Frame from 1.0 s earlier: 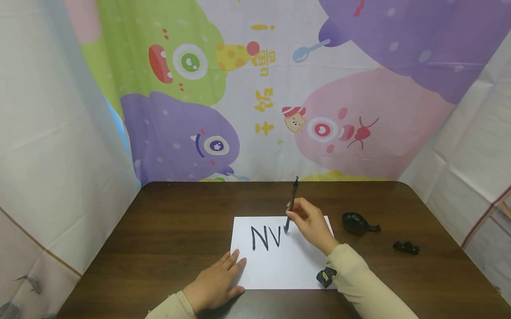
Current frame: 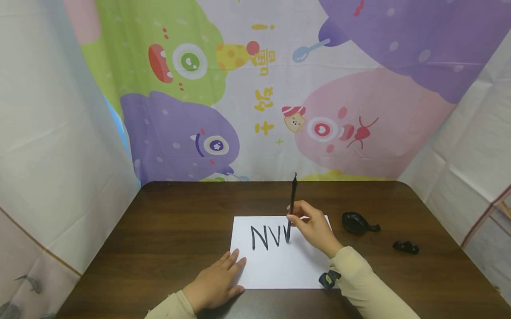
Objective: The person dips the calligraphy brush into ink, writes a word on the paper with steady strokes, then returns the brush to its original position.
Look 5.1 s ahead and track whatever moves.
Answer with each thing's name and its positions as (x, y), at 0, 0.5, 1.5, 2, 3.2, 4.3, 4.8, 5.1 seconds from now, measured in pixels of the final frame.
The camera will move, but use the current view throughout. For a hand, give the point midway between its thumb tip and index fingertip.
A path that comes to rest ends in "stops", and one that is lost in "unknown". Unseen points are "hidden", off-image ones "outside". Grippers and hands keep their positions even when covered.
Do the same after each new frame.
black calligraphy brush: (291, 207) (292, 208) (301, 199) (306, 195) (300, 201) stops
right hand: (284, 211) (284, 212) (291, 203) (295, 199) (292, 204) stops

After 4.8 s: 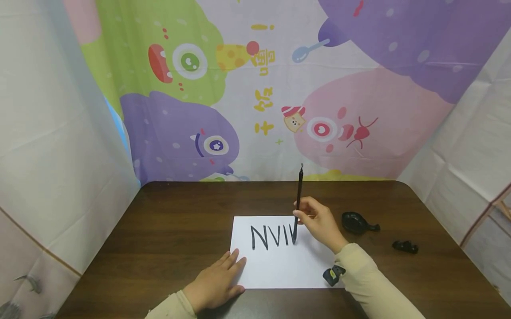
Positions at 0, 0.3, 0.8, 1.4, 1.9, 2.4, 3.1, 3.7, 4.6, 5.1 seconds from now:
black calligraphy brush: (298, 204) (298, 204) (303, 195) (304, 195) (303, 197) (302, 197) (300, 198) (300, 200) stops

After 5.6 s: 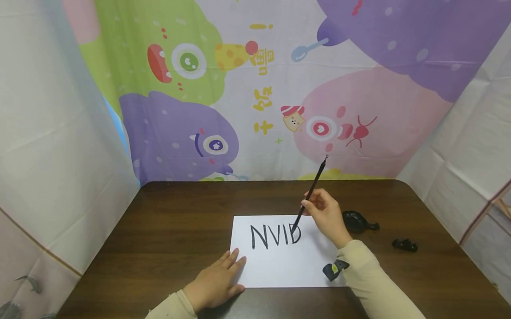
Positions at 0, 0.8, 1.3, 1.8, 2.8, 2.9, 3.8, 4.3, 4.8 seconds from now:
black calligraphy brush: (309, 195) (326, 193) (327, 194) (324, 196) (318, 197) (317, 198) (316, 199) stops
right hand: (298, 197) (313, 196) (314, 198) (312, 199) (307, 200) (307, 200) stops

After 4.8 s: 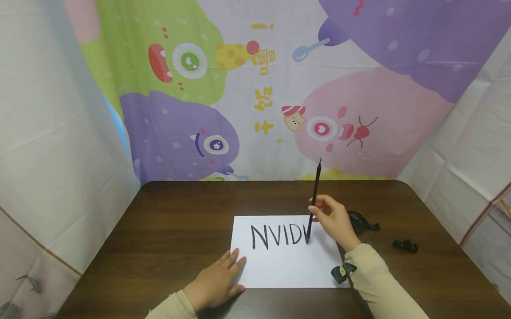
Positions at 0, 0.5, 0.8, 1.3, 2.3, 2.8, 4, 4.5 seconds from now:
black calligraphy brush: (314, 201) (319, 197) (324, 193) (328, 191) (326, 195) (324, 196) (321, 198) (320, 199)
right hand: (304, 203) (308, 198) (313, 196) (316, 195) (314, 198) (313, 199) stops

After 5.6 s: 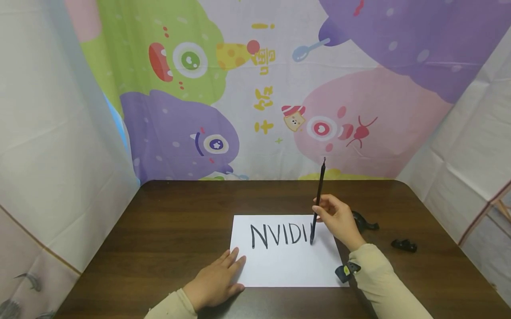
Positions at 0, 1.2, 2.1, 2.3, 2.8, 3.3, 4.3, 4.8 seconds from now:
black calligraphy brush: (318, 201) (330, 193) (329, 194) (329, 194) (327, 196) (326, 197) (326, 200) (327, 202)
right hand: (308, 203) (318, 196) (317, 198) (317, 198) (315, 198) (314, 199) (317, 202) (317, 203)

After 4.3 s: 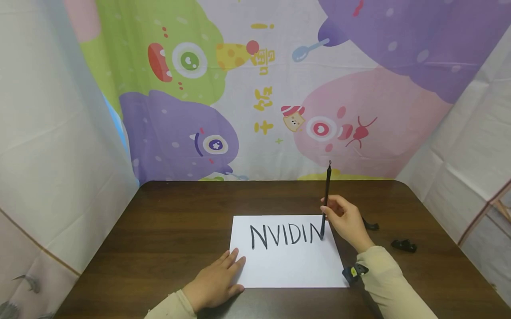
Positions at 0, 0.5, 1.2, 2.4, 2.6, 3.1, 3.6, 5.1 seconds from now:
black calligraphy brush: (326, 200) (327, 202) (326, 203) (333, 197) (333, 197) (333, 197) (331, 198) (334, 194)

